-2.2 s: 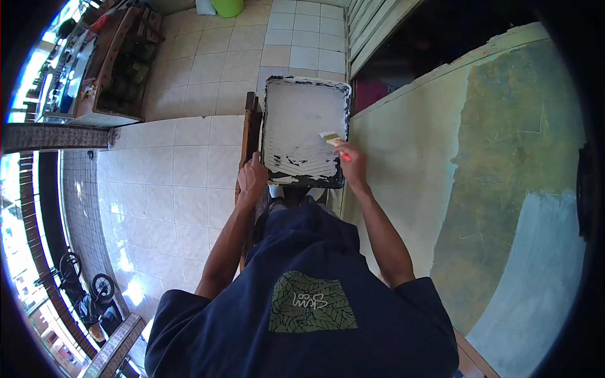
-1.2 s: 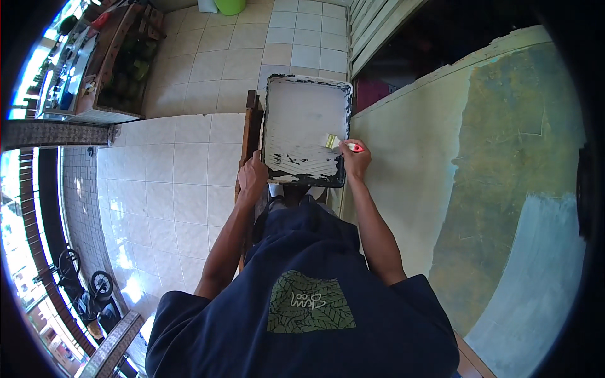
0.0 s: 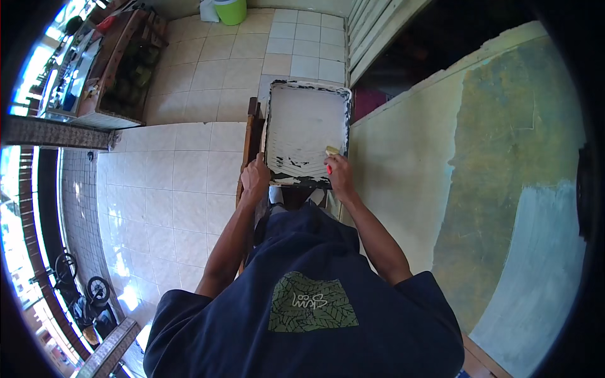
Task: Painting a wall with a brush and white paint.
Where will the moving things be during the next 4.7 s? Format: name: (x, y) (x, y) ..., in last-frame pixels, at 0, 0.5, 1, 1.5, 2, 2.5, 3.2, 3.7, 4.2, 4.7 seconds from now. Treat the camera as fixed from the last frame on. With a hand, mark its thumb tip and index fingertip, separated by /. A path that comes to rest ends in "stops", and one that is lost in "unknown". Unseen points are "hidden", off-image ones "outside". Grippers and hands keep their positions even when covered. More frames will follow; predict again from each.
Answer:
paintbrush with red-tipped wooden handle: (331, 159) (290, 157) (306, 121) (305, 114) (296, 127) (303, 123) (299, 125) (288, 137) (295, 155) (345, 176)
left hand: (262, 164)/(261, 153) (257, 163)/(256, 155) (258, 163)/(258, 152) (258, 163)/(258, 152) (259, 162)/(259, 152) (260, 164)/(261, 153) (256, 165)/(256, 153) (252, 167)/(251, 155) (259, 168)/(257, 156) (282, 180)/(278, 164)
right hand: (330, 165)/(327, 160) (293, 165)/(287, 161) (308, 122)/(308, 122) (304, 113)/(307, 113) (298, 133)/(298, 130) (303, 128)/(302, 126) (299, 123)/(303, 123) (289, 147)/(286, 141) (299, 165)/(295, 160) (345, 184)/(342, 180)

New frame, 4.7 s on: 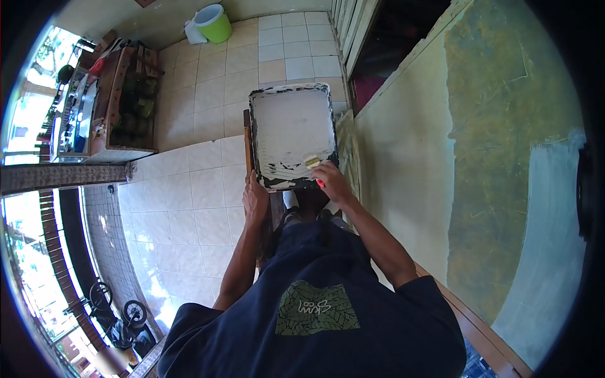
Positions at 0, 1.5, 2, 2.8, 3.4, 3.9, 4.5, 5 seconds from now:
paintbrush with red-tipped wooden handle: (316, 170) (482, 231) (504, 316) (538, 215) (537, 210) (535, 223) (537, 194) (535, 204)
left hand: (257, 185)/(252, 171) (438, 163)/(454, 150) (514, 224)/(533, 197) unknown
right hand: (317, 179)/(312, 175) (478, 240)/(482, 244) (499, 316)/(500, 320) (534, 220)/(537, 220) (532, 215)/(535, 216) (530, 227)/(533, 229) (532, 198)/(536, 199) (530, 208)/(533, 211)

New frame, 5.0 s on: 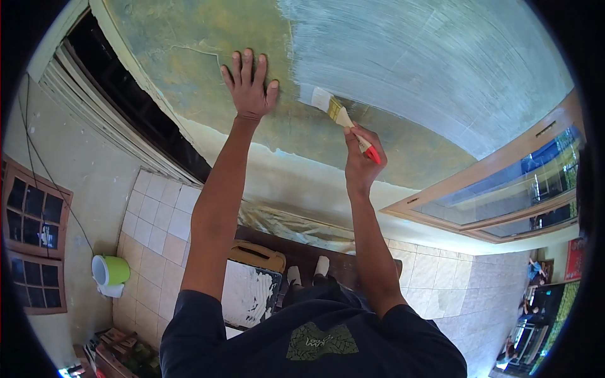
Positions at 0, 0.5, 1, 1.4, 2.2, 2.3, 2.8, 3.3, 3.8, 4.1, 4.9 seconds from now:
paintbrush with red-tipped wooden handle: (345, 122) (383, 138) (404, 151) (344, 124) (407, 151) (413, 153) (423, 158) (444, 176) (427, 162) (434, 160) (439, 177)
left hand: (274, 81)/(264, 54) (281, 85)/(270, 57) (281, 84)/(268, 56) (284, 84)/(272, 56) (296, 90)/(284, 61) (298, 90)/(286, 61) unknown
right hand: (347, 132)/(352, 128) (384, 149)/(390, 146) (404, 162)/(408, 160) (346, 137)/(351, 131) (408, 159)/(412, 157) (413, 161)/(417, 160) (423, 166)/(428, 165) (443, 183)/(449, 185) (433, 165)/(434, 164) (439, 163)/(440, 162) (444, 180)/(450, 179)

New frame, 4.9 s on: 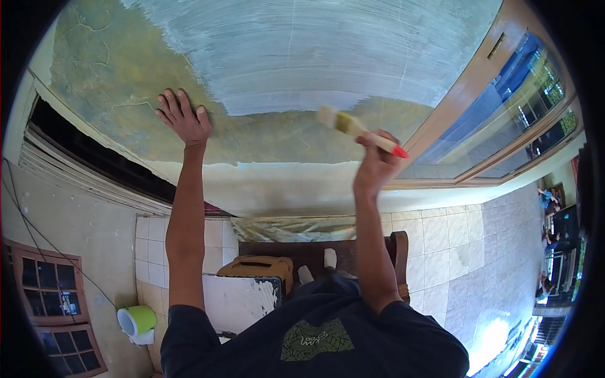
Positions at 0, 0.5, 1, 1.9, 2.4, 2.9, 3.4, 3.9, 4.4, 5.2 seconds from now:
paintbrush with red-tipped wooden handle: (362, 132) (353, 112) (409, 124) (398, 122) (415, 133) (405, 125) (436, 134) (451, 140) (460, 161) (406, 150)
right hand: (369, 134)/(377, 130) (359, 114)/(366, 112) (416, 129)/(420, 128) (400, 128)/(405, 126) (422, 143)/(427, 139) (408, 130)/(411, 128) (439, 139)/(441, 138) (455, 146)/(457, 145) (459, 164)/(463, 165) (398, 161)/(404, 160)

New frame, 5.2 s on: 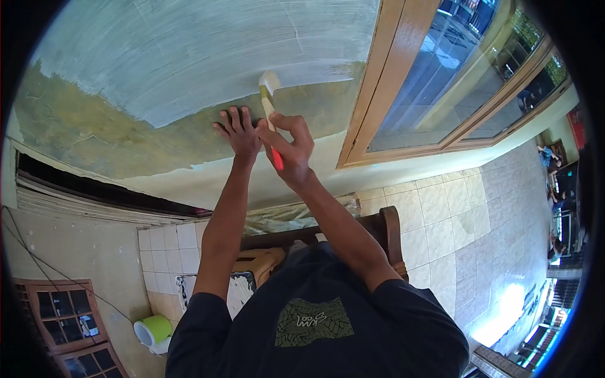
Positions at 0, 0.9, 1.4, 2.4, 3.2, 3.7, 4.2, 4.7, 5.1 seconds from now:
paintbrush with red-tipped wooden handle: (269, 113) (391, 97) (400, 99) (393, 95) (390, 117) (416, 105) (393, 112) (373, 100) (380, 102)
right hand: (266, 130)/(262, 128) (392, 102)/(397, 103) (402, 104)/(407, 103) (398, 98)/(401, 97) (398, 119)/(403, 117) (418, 110)/(421, 108) (379, 116)/(383, 117) (355, 116)/(360, 108) (364, 120)/(367, 111)

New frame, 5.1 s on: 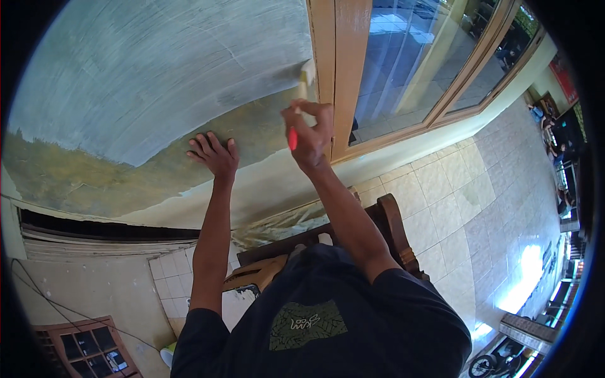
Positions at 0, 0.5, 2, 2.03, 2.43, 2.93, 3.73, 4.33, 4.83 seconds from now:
paintbrush with red-tipped wooden handle: (301, 98) (292, 108) (247, 108) (242, 111) (209, 134) (277, 109) (104, 195) (159, 142) (204, 114)
right hand: (290, 121)/(286, 113) (282, 131)/(278, 122) (241, 129)/(235, 123) (234, 134)/(228, 127) (211, 149)/(210, 150) (276, 111)/(270, 116) (109, 201)/(100, 204) (162, 145)/(158, 144) (206, 118)/(197, 119)

